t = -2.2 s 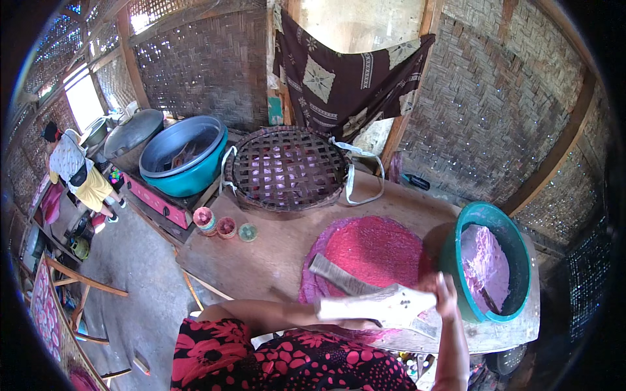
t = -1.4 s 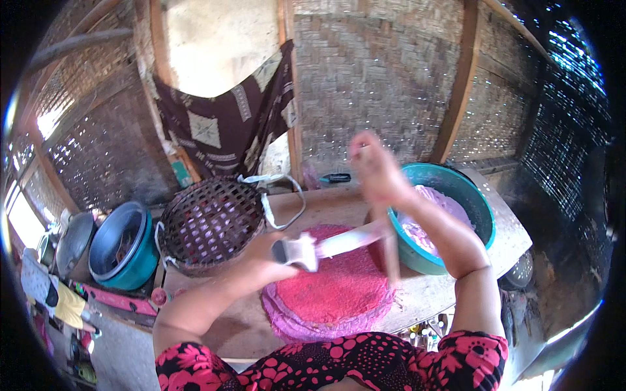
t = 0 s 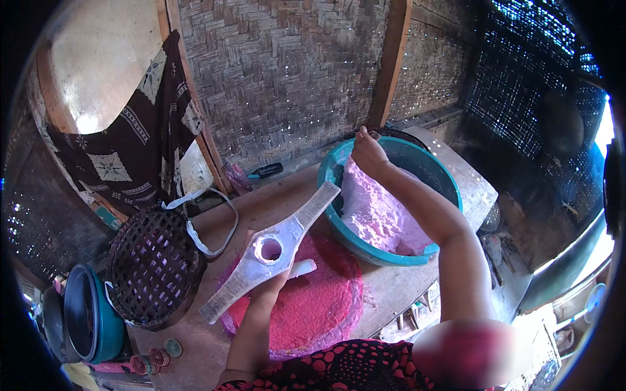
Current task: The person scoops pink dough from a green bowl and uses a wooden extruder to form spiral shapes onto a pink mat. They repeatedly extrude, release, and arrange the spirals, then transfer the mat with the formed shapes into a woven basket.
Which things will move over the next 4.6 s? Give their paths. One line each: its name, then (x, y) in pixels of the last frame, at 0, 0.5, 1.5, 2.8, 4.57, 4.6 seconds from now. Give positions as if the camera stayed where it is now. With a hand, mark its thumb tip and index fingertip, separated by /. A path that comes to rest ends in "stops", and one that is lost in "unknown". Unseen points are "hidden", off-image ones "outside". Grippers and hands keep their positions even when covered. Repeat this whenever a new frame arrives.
wooden extruder handle with orange metal barrel: (271, 250) (254, 259) (235, 283) (188, 270) (201, 297) (213, 303)
wooden plunger with white piston: (295, 270) (284, 274) (144, 301) (158, 323) (331, 285) (335, 280)
thin dough spatula: (358, 154) (352, 185) (276, 282) (256, 316) (384, 256) (384, 256)
left hand: (282, 248)/(280, 241) (275, 258)/(268, 249) (230, 256)/(209, 253) (203, 262)/(190, 259) (221, 283)/(215, 272) (232, 294)/(223, 280)
right hand: (361, 156)/(365, 153) (357, 190)/(361, 190) (311, 245)/(298, 235) (310, 272)/(287, 257) (328, 273)/(283, 265) (332, 275)/(296, 250)

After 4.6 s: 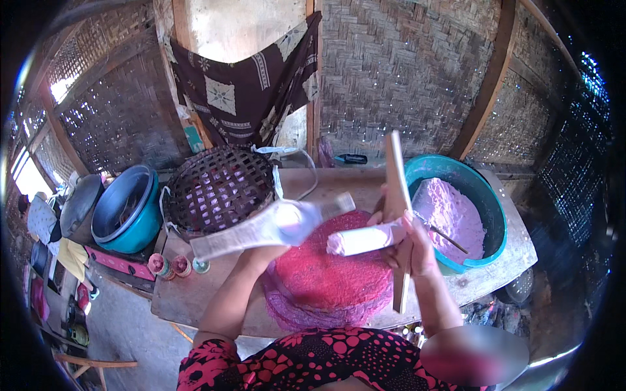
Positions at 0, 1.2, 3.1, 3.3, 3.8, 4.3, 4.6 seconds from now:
wooden extruder handle with orange metal barrel: (279, 223) (331, 277) (320, 252) (320, 255) (317, 258) (337, 247) (342, 245)
wooden plunger with white piston: (399, 228) (373, 233) (333, 234) (333, 237) (331, 242) (355, 233) (363, 232)
left hand: (300, 223)/(299, 207) (242, 179)/(295, 127) (252, 186)/(276, 183) (256, 202)/(284, 202) (291, 262)/(294, 265) (301, 282)/(300, 281) (311, 284)/(304, 271)
right hand: (402, 216)/(377, 198) (442, 287)/(355, 303) (361, 257)/(354, 272) (359, 262)/(352, 278) (354, 270)/(343, 282) (373, 266)/(357, 278) (381, 265)/(364, 277)

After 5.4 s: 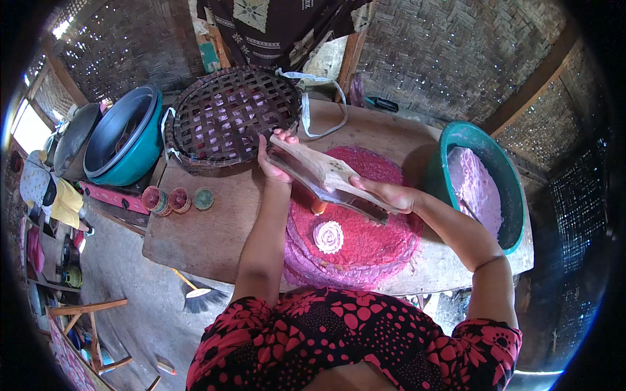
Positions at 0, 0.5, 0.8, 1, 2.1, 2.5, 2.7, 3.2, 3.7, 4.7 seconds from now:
wooden extruder handle with orange metal barrel: (326, 193) (332, 191) (327, 193) (331, 183) (329, 182) (345, 179) (346, 178) (329, 166) (332, 161) (385, 142)
wooden plunger with white piston: (335, 173) (340, 170) (336, 173) (341, 163) (341, 166) (360, 163) (364, 161) (334, 150) (340, 144) (399, 131)
left hand: (256, 133)/(274, 131) (252, 124)/(271, 124) (249, 126)/(272, 129) (259, 116)/(277, 121) (297, 204)/(297, 202) (308, 215)/(303, 200) (282, 129)/(290, 121) (258, 111)/(278, 115) (256, 101)/(271, 108) (276, 112)/(303, 122)
right hand: (356, 176)/(351, 208) (360, 172)/(364, 208) (362, 180)/(370, 220) (365, 174)/(367, 205) (365, 182)/(351, 213) (381, 180)/(363, 204) (391, 178)/(372, 207) (355, 144)/(355, 181) (359, 141)/(363, 179) (422, 135)/(412, 168)

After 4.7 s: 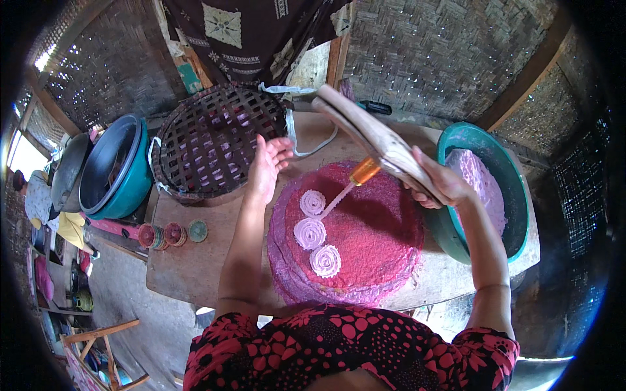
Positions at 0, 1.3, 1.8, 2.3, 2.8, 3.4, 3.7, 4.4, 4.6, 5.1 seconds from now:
wooden extruder handle with orange metal barrel: (377, 160) (363, 137) (363, 138) (283, 272) (412, 321) (405, 190) (418, 127) (366, 195) (358, 197) (405, 158)
wooden plunger with white piston: (391, 148) (378, 125) (379, 126) (329, 267) (412, 328) (534, 197) (482, 169) (400, 210) (395, 207) (426, 189)
thin dough spatula: (474, 226) (474, 226) (474, 226) (474, 226) (474, 226) (474, 226) (473, 217) (457, 173) (452, 175) (488, 203)
left hand: (259, 138)/(289, 143) (297, 209)/(295, 200) (306, 219)/(292, 201) (335, 269)/(341, 251) (403, 339)/(405, 328) (432, 210)/(432, 185) (447, 126)/(442, 122) (382, 197)/(384, 185) (374, 195)/(377, 179) (426, 165)/(430, 151)
right hand: (416, 150)/(408, 186) (397, 135)/(387, 168) (400, 136)/(389, 169) (390, 269)/(376, 264) (423, 337)/(403, 306) (576, 168)/(576, 165) (466, 216)/(466, 213) (460, 173)/(462, 171) (460, 175)/(461, 170) (495, 209)/(499, 210)

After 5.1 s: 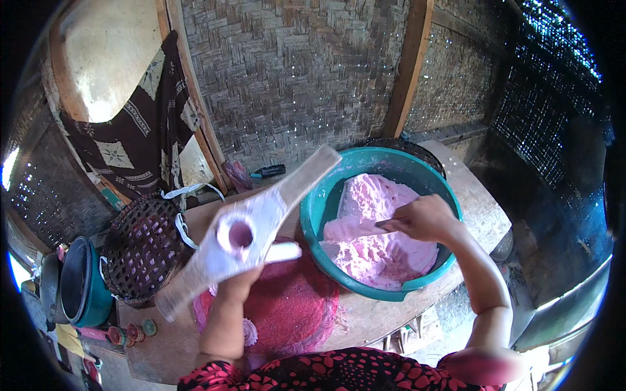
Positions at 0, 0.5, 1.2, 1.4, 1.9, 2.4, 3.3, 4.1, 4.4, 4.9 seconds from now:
wooden extruder handle with orange metal barrel: (239, 236) (334, 213) (299, 189) (329, 211) (295, 179) (307, 181) (203, 226) (281, 325) (272, 323) (281, 313)
wooden plunger with white piston: (274, 253) (234, 193) (224, 210) (235, 211) (276, 242) (230, 220) (299, 309) (304, 333) (321, 287) (303, 289)
thin dough spatula: (372, 230) (425, 200) (411, 206) (390, 223) (414, 194) (371, 202) (391, 262) stops
left hand: (267, 231)/(263, 218) (347, 201)/(332, 187) (310, 192)/(300, 173) (342, 211)/(320, 188) (325, 187)/(319, 175) (316, 176)/(305, 162) (220, 234)/(223, 232) (302, 346)/(313, 326) (285, 352)/(291, 320) (218, 236)/(246, 226)
right hand: (389, 231)/(401, 225) (439, 206)/(440, 200) (440, 222)/(439, 215) (410, 227)/(406, 220) (416, 232)/(420, 203) (382, 235)/(379, 213) (333, 276)/(270, 295) (314, 380)/(295, 309) (358, 352)/(307, 325) (338, 288)/(308, 326)

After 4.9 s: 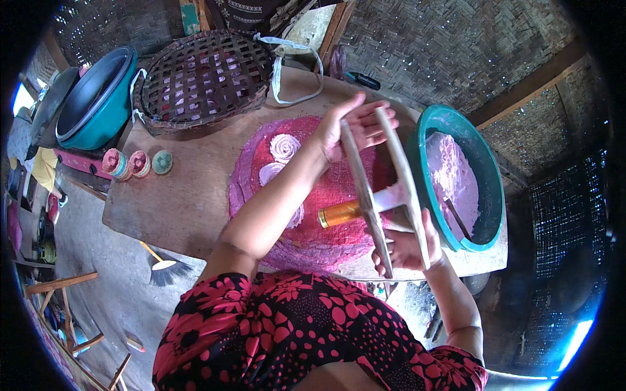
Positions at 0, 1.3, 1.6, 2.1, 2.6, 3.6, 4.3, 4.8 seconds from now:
wooden extruder handle with orange metal barrel: (366, 205) (372, 207) (378, 201) (372, 195) (377, 194) (375, 205) (386, 212) (385, 183)
wooden plunger with white piston: (407, 192) (398, 197) (405, 194) (397, 194) (403, 195) (394, 193) (407, 201) (406, 190)
left hand: (357, 95)/(387, 105) (312, 106)/(342, 115) (341, 119)/(360, 141) (331, 180)/(333, 180) (312, 206)/(308, 206) (331, 114)/(357, 122) (350, 111)/(367, 120) (355, 150)/(362, 163)
right hand: (431, 209)/(369, 233) (417, 223)/(400, 249) (413, 245)/(397, 234) (399, 242)/(389, 229) (402, 242)/(390, 233) (415, 206)/(391, 234) (425, 217)/(409, 246) (418, 213)/(399, 230)

